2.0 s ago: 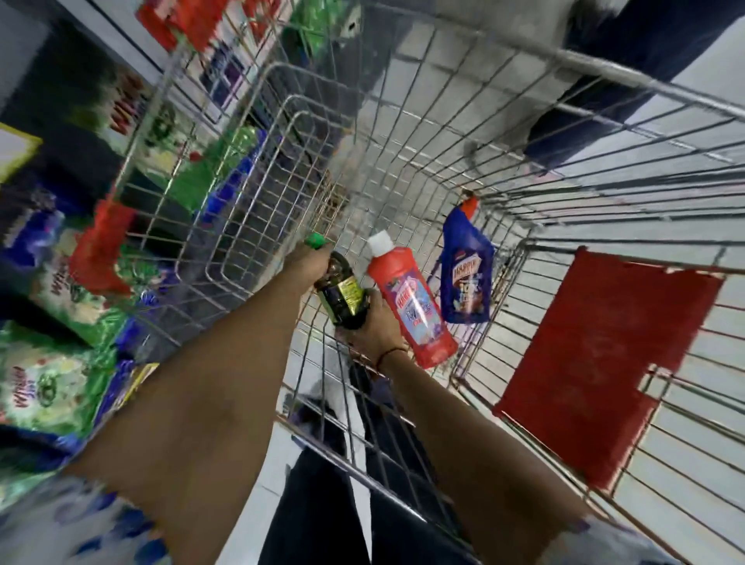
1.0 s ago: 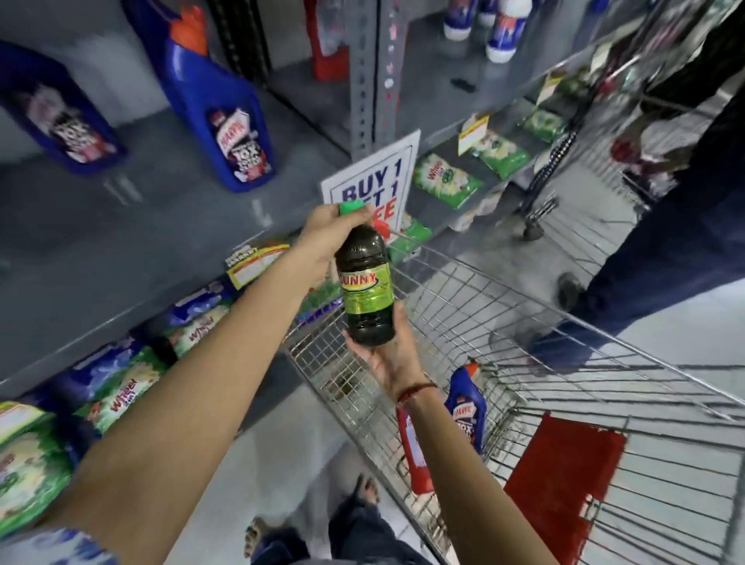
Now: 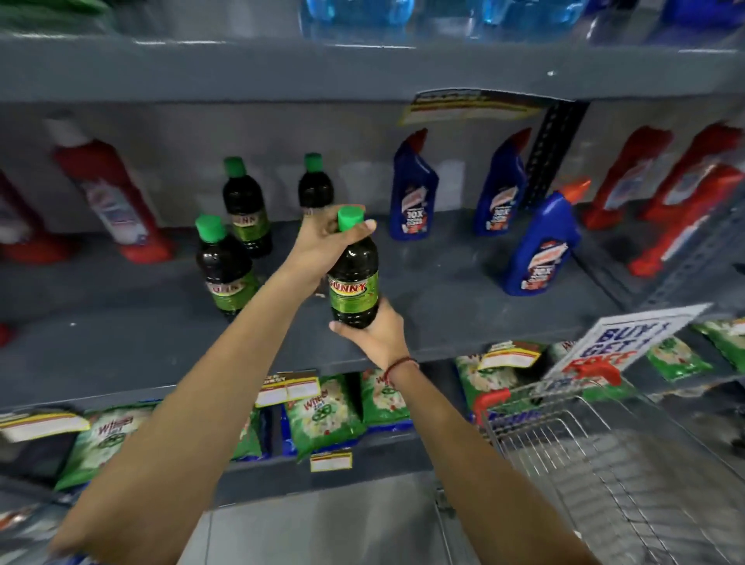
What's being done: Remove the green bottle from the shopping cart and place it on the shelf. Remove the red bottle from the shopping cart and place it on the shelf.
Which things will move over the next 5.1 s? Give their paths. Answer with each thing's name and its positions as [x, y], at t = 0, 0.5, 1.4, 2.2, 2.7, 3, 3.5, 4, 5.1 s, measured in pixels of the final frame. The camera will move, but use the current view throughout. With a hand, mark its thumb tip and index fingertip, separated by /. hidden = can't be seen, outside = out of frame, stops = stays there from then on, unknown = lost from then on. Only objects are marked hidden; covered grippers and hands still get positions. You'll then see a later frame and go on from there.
dark Sunny bottle with green cap and label: [353, 275] [332, 271] hidden hidden hidden hidden [337, 284] stops
red Harpic bottle with white cap: hidden hidden outside outside [678, 541] [726, 510] [640, 426] [408, 339] [47, 275]
left hand: [372, 223]/[365, 211] [346, 235]/[345, 219] [600, 539]/[594, 526] outside/[549, 549] [687, 504]/[650, 507] [719, 459]/[705, 468] [651, 367]/[618, 370] [414, 278]/[416, 283] [56, 236]/[48, 228]
right hand: [332, 324]/[358, 302] [309, 316]/[345, 298] outside outside outside [631, 554]/[680, 561] [565, 482]/[607, 469] [378, 415]/[414, 379] [98, 346]/[130, 308]

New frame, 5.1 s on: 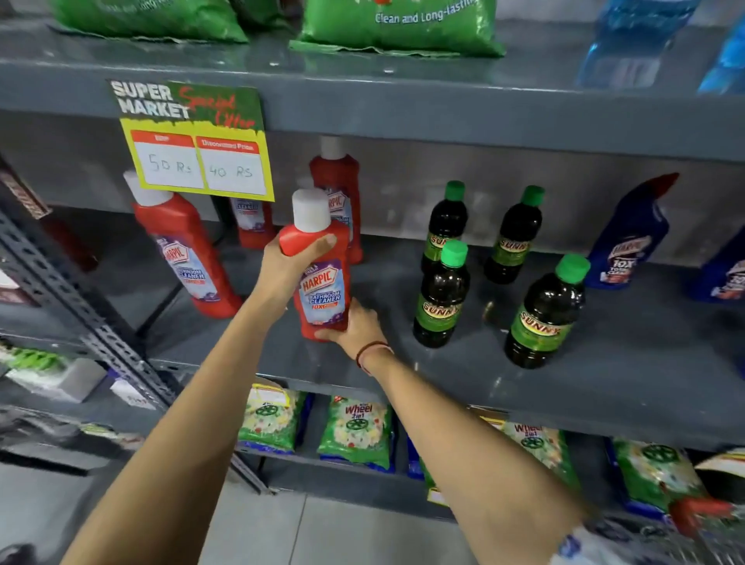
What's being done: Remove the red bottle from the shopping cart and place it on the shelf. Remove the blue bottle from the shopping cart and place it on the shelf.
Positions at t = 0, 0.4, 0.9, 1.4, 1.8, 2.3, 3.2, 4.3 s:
blue Harpic bottle with orange cap: outside outside outside outside outside outside outside [664, 319]
left hand: [330, 240]/[319, 230] [382, 349]/[386, 347] outside outside outside outside outside [643, 371]/[622, 344]
right hand: [313, 336]/[336, 306] [466, 399]/[472, 386] outside outside outside outside outside [657, 374]/[669, 350]

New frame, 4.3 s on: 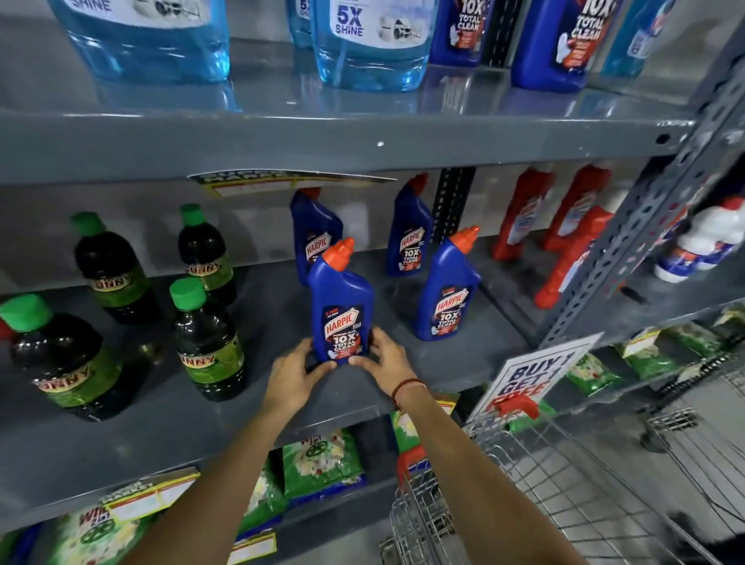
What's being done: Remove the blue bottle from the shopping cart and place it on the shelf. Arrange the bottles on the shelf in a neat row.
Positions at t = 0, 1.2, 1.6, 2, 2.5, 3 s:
left hand: [336, 361]/[322, 340] [210, 399]/[199, 361] [217, 388]/[198, 360] [141, 422]/[138, 404] outside outside
right hand: [349, 360]/[360, 333] [212, 385]/[242, 347] [221, 378]/[240, 341] [214, 397]/[226, 378] outside outside

